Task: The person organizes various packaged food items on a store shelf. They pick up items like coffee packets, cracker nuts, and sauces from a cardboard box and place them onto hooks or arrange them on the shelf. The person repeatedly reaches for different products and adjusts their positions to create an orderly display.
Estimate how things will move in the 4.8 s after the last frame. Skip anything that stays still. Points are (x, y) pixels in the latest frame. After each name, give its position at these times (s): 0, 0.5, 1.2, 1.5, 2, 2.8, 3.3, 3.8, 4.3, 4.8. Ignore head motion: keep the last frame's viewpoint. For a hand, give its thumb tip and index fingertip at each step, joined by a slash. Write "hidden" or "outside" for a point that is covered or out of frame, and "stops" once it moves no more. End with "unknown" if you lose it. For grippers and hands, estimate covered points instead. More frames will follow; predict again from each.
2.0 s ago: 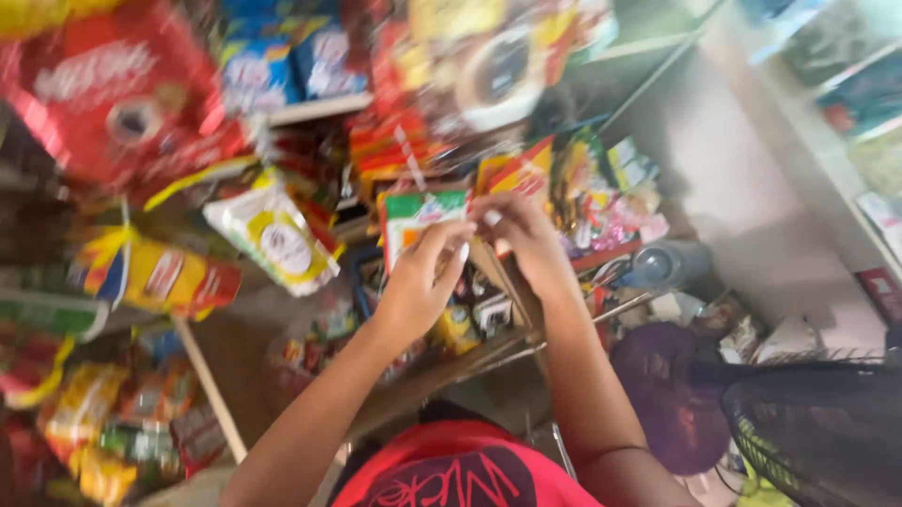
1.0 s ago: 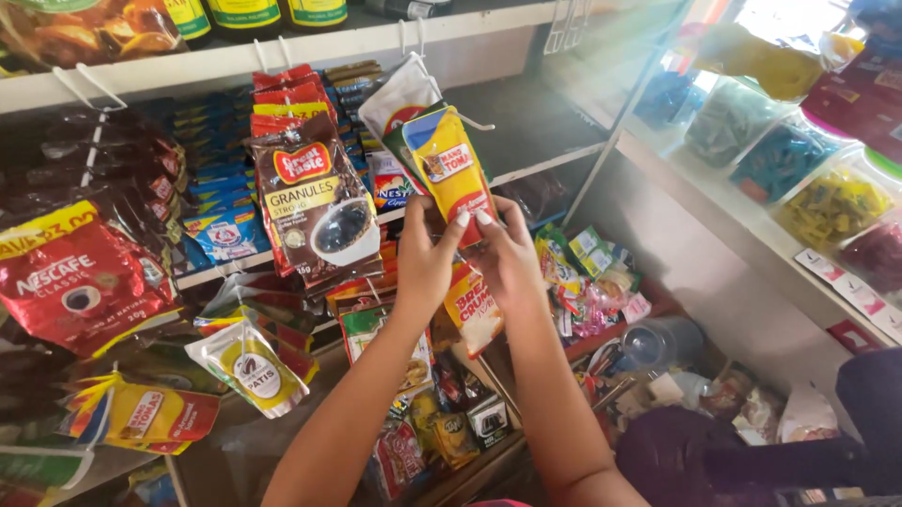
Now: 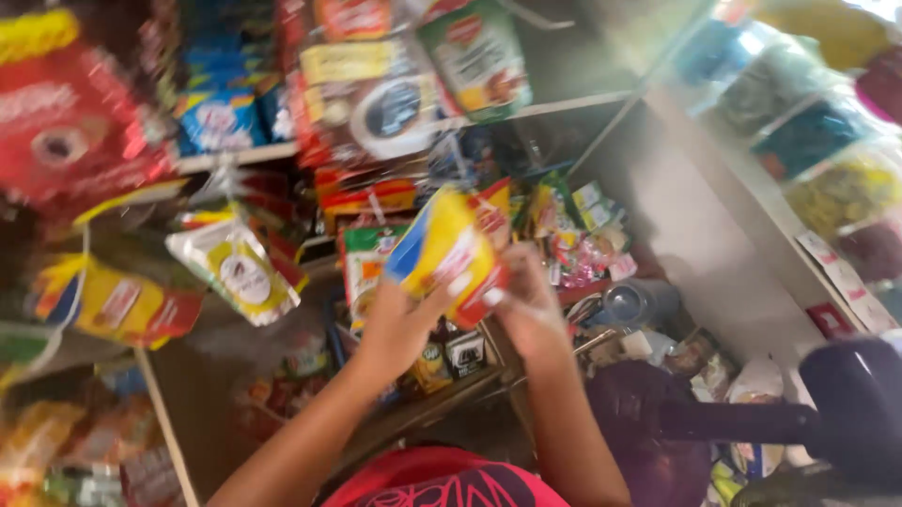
yellow Mang Tomas sauce pouch: (448, 256) (282, 455) hidden hidden hidden hidden hidden (214, 412) hidden hidden
green pineapple tidbits pouch: (476, 59) (476, 59) (476, 59) (476, 59) (542, 58) (636, 52) (367, 318) (235, 446) hidden hidden
left hand: (452, 280)/(435, 230) (281, 452)/(268, 438) (338, 326)/(347, 317) (439, 187)/(444, 174) (495, 86)/(475, 67) (574, 104)/(558, 65) (382, 338)/(371, 315) (241, 458)/(208, 455) (257, 391)/(257, 376) (414, 160)/(411, 148)
right hand: (489, 295)/(501, 265) (312, 454)/(308, 450) (415, 329)/(414, 331) (531, 197)/(529, 184) (537, 114)/(555, 88) (609, 121)/(612, 101) (419, 331)/(408, 284) (280, 445)/(281, 429) (313, 384)/(307, 384) (472, 166)/(476, 138)

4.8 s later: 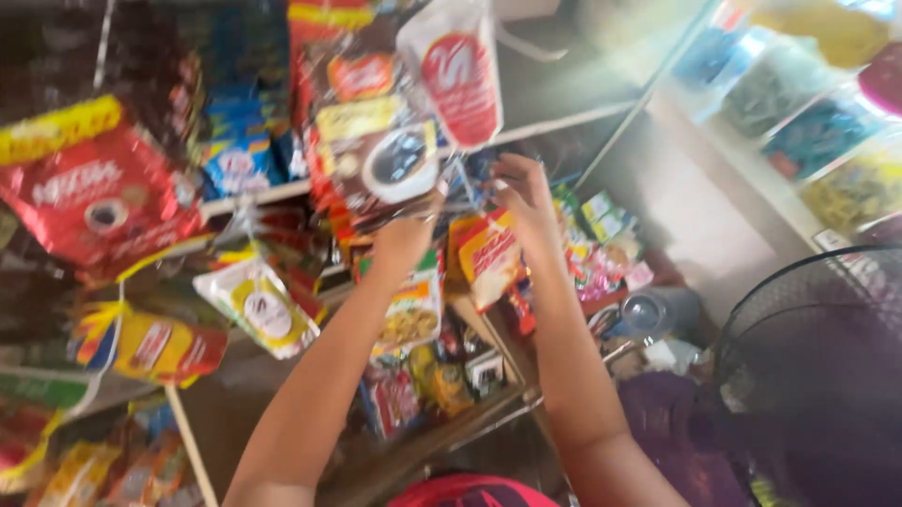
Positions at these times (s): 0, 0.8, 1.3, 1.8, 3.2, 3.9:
red and white soy sauce pouch: (454, 70) (463, 102) (525, 114) (526, 262) (255, 460) hidden
left hand: (440, 192)/(435, 181) (479, 112)/(458, 103) (545, 125)/(517, 92) (532, 277)/(519, 219) (393, 365)/(397, 353) (433, 108)/(410, 74)
right hand: (498, 191)/(498, 163) (499, 142)/(496, 129) (559, 166)/(558, 135) (537, 249)/(529, 221) (435, 334)/(432, 328) (499, 139)/(510, 111)

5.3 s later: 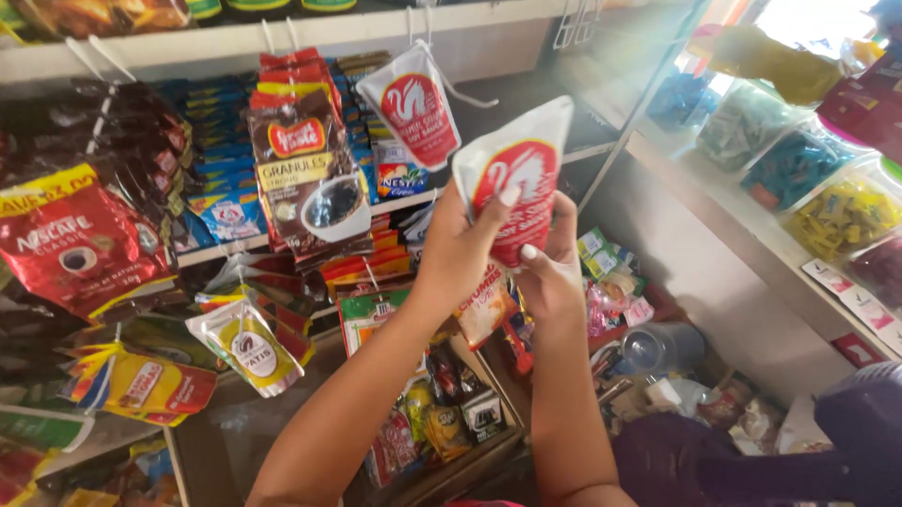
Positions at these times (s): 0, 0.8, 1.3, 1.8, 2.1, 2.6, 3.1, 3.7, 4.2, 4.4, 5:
red and white soy sauce pouch: (514, 180) outside outside (254, 474) hidden hidden hidden hidden hidden hidden hidden
red and white soy sauce pouch: (413, 107) (413, 107) (413, 107) (413, 107) (413, 107) (430, 84) (459, 113) (535, 134) (337, 427) (302, 487) (255, 474)
left hand: (509, 194)/(504, 163) outside outside (425, 334)/(431, 324) (428, 179)/(425, 161) (427, 127)/(403, 111) (455, 132)/(434, 118) (520, 185)/(510, 146) (347, 450)/(342, 421) outside/(283, 499) (287, 474)/(292, 466)
right hand: (524, 250)/(541, 196) outside (342, 500)/(336, 491) (430, 320)/(418, 314) (476, 183)/(480, 153) (458, 139)/(469, 121) (481, 171)/(482, 153) (534, 215)/(546, 169) (386, 430)/(378, 398) (345, 475)/(348, 451) (363, 443)/(360, 435)

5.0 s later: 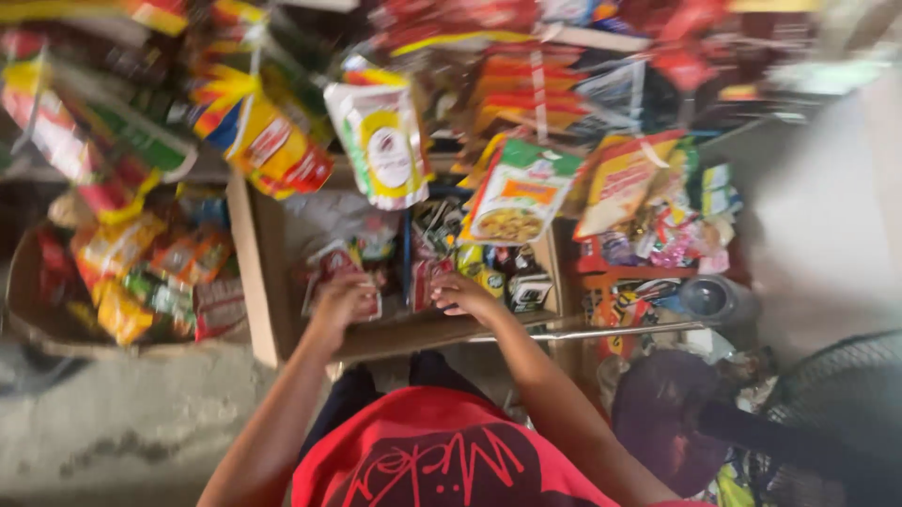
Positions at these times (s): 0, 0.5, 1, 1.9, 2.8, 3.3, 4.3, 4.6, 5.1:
red and white soy sauce pouch: (342, 279) (464, 310) (464, 310) (464, 310) (464, 310) (464, 310) (464, 310) hidden hidden
yellow patis fish sauce pouch: outside outside outside outside outside outside (407, 286) (411, 283) hidden
left hand: (366, 289)/(370, 282) (690, 171)/(706, 159) outside outside outside outside (372, 277)/(371, 256) (418, 223)/(418, 192) outside
right hand: (438, 291)/(434, 280) (690, 149)/(681, 127) outside outside (850, 57)/(881, 20) (883, 136)/outside (431, 292)/(430, 270) (447, 251)/(439, 234) (891, 78)/outside

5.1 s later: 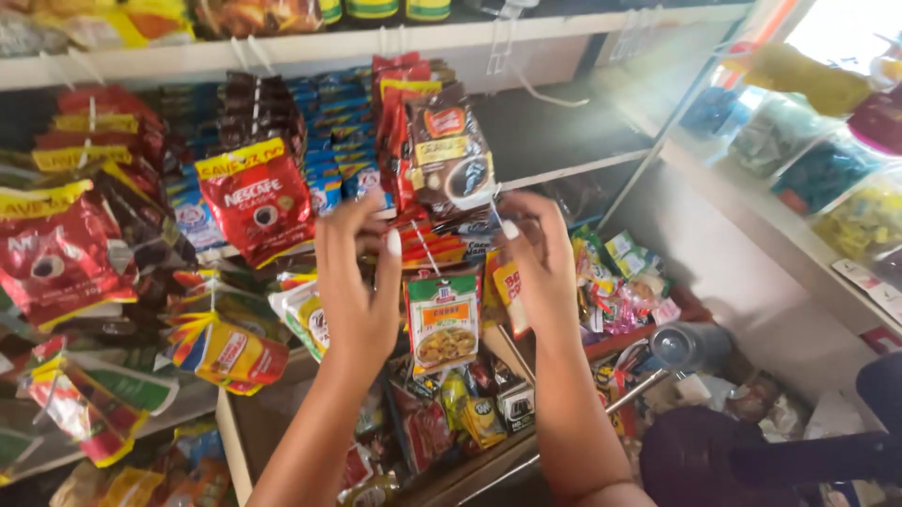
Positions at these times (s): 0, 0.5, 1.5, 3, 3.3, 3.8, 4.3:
brown Great Taste Granules coffee packet: (451, 152) (452, 149) (379, 407) hidden hidden hidden hidden
red Great Taste Premium coffee packet: hidden hidden (448, 156) (440, 133) (448, 128) (413, 216) (349, 440)
left hand: (392, 238)/(379, 198) (441, 191)/(407, 131) (367, 426)/(363, 427) (438, 179)/(421, 143) (451, 168)/(431, 132) (415, 279)/(375, 250) (329, 461)/(310, 456)
right hand: (504, 231)/(504, 207) (477, 188)/(490, 143) (390, 409)/(394, 394) (476, 183)/(486, 157) (480, 174)/(490, 151) (448, 256)/(464, 233) (360, 453)/(353, 428)

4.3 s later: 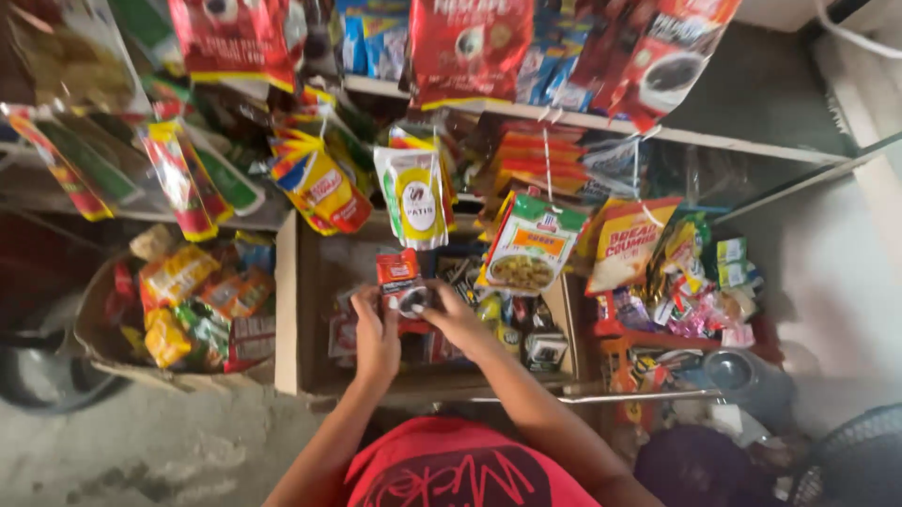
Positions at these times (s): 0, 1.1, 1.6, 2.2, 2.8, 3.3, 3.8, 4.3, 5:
red Great Taste Premium coffee packet: (674, 56) (671, 8) (683, 7) (621, 104) (410, 308) hidden hidden hidden hidden
red Great Taste Premium coffee packet: hidden hidden hidden (719, 0) (719, 0) (719, 0) outside outside (534, 217)
left hand: (394, 305)/(380, 290) (641, 82)/(632, 44) (653, 91)/(643, 87) (613, 160)/(585, 113) (400, 322)/(390, 314) (533, 215)/(558, 193) (632, 38)/(630, 4) (684, 61)/(684, 23) (503, 260)/(489, 245)
right hand: (420, 312)/(422, 286) (701, 102)/(733, 74) (723, 93)/(747, 86) (637, 175)/(662, 168) (425, 334)/(435, 310) (602, 190)/(601, 161) (697, 83)/(739, 31) (745, 76)/(780, 36) (551, 223)/(551, 221)

